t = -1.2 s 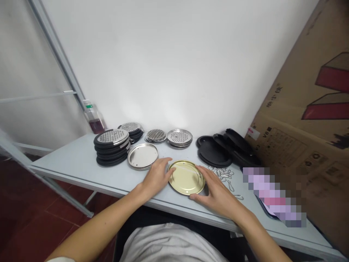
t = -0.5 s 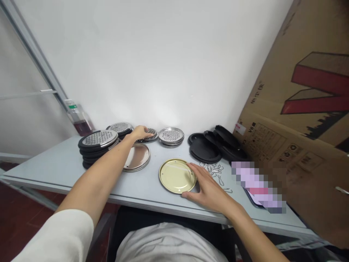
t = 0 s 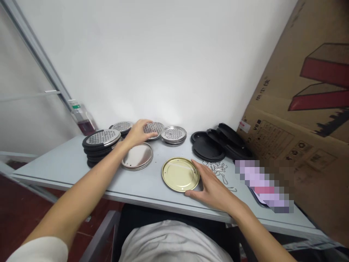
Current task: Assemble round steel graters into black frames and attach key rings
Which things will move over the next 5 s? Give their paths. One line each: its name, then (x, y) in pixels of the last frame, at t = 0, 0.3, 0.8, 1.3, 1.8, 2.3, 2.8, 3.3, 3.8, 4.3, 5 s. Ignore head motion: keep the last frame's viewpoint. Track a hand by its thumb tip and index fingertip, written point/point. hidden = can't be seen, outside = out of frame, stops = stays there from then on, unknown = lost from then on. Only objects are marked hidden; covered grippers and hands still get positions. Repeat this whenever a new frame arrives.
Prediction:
small spiked steel disc: (153, 130) (177, 166) (180, 173) (179, 178) (178, 177) (177, 177) (176, 178) stops
left hand: (158, 136)/(154, 124) (178, 177)/(182, 156) (180, 186)/(188, 164) (180, 191)/(189, 166) (173, 175)/(173, 166) (168, 184)/(167, 173) (169, 183)/(166, 174) (164, 181)/(166, 176) (167, 173)/(169, 167) (169, 161)/(176, 161) (169, 163)/(177, 165)
right hand: (188, 192)/(190, 160) (188, 192)/(192, 159) (188, 193)/(191, 159) (188, 193)/(191, 160) (182, 199)/(179, 171) (178, 197)/(174, 178) stops

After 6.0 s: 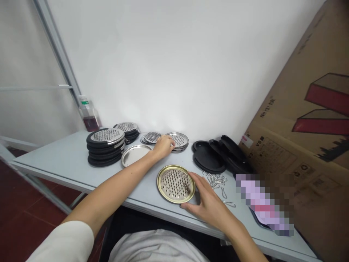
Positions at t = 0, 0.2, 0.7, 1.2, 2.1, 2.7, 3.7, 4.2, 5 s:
perforated steel grater lid: (177, 139) (177, 139) (185, 134) (180, 174) (175, 183) (174, 183) (191, 175) (205, 161) (218, 161)
round black frame: (209, 159) (209, 159) (209, 159) (209, 159) (209, 159) (209, 159) (209, 159) (205, 157) (199, 154)
left hand: (175, 147)/(175, 146) (175, 145)/(175, 146) (170, 136)/(170, 136) (165, 171)/(166, 163) (165, 189)/(165, 170) (167, 201)/(166, 175) (173, 191)/(174, 159) (208, 163)/(212, 158) (190, 154)/(196, 150)
right hand: (184, 204)/(187, 172) (185, 203)/(187, 171) (188, 192)/(202, 163) (188, 191)/(198, 166) (186, 203)/(191, 174) (184, 202)/(188, 176) (209, 175)/(211, 166) (221, 170)/(222, 163) (228, 170)/(228, 162)

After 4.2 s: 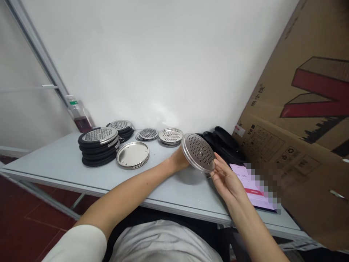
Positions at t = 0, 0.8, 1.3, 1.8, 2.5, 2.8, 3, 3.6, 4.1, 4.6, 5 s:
perforated steel grater lid: (198, 153) (210, 152) (200, 156) (193, 166) (179, 176) (174, 177) (174, 178) (176, 169) hidden hidden hidden
round black frame: (198, 149) (192, 146) (177, 173) (173, 179) (166, 183) (168, 183) (169, 183) (173, 176) (174, 169) (173, 175) (174, 175)
left hand: (202, 155)/(206, 149) (184, 147)/(190, 143) (155, 165)/(167, 167) (167, 198)/(164, 182) (165, 202)/(168, 174) (165, 202)/(164, 179) (165, 203)/(162, 181) (166, 185)/(163, 171) (160, 167)/(159, 171) (158, 174)/(151, 182) (168, 167)/(167, 169)
right hand: (213, 160)/(214, 153) (220, 159)/(221, 151) (214, 162)/(216, 154) (208, 164)/(209, 157) (189, 177)/(189, 168) (187, 181)/(185, 171) (188, 180)/(185, 171) (193, 179)/(192, 160) (182, 191)/(182, 167) (185, 187)/(184, 170) (218, 179)/(213, 180)

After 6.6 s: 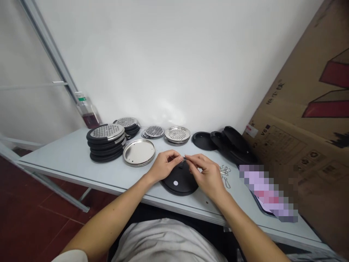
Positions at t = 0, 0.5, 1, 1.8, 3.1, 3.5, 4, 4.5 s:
left hand: (184, 157)/(182, 162) (183, 159)/(183, 161) (186, 165)/(188, 159) (184, 165)/(188, 160) (182, 161)/(186, 156) (185, 166)/(188, 161) (181, 159)/(185, 154) (184, 164)/(188, 162)
right hand: (189, 162)/(183, 157) (191, 161)/(184, 157) (191, 161)/(185, 160) (188, 162)/(184, 167) (190, 160)/(189, 170) (188, 162)/(187, 172) (187, 162)/(185, 170) (184, 167)/(185, 156)

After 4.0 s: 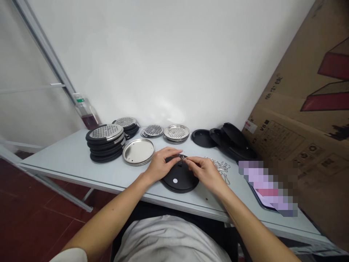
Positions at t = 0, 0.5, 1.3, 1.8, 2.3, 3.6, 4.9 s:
metal key ring clip: (183, 157) (186, 161) (187, 149) (183, 154) (183, 153) (184, 156) (192, 162)
left hand: (179, 157)/(183, 152) (183, 162)/(187, 160) (183, 150)/(187, 149) (177, 154)/(182, 154) (177, 154)/(182, 154) (183, 162)/(187, 156) (180, 195)/(187, 178)
right hand: (186, 160)/(184, 168) (183, 164)/(183, 154) (190, 152)/(186, 152) (189, 157)/(183, 156) (188, 157)/(182, 156) (189, 159)/(184, 161) (195, 153)/(190, 152)

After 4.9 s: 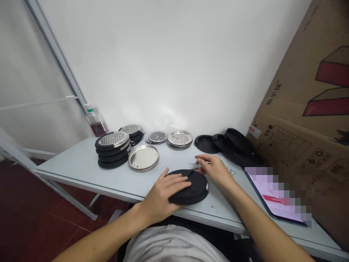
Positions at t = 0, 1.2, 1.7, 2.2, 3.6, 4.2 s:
perforated steel grater lid: hidden (185, 178) (183, 178) (183, 175) (168, 150) (134, 124)
round black frame: (187, 186) (181, 183) (179, 183) (180, 181) (165, 156) (132, 127)
left hand: (185, 201)/(191, 184) (183, 183)/(175, 160) (177, 205)/(177, 167) (175, 195)/(176, 169) (162, 170)/(158, 147) (132, 128)/(127, 123)
right hand: (199, 159)/(194, 158) (192, 163)/(192, 172) (190, 202)/(192, 172) (193, 194)/(194, 168) (196, 188)/(204, 162) (191, 197)/(187, 178)

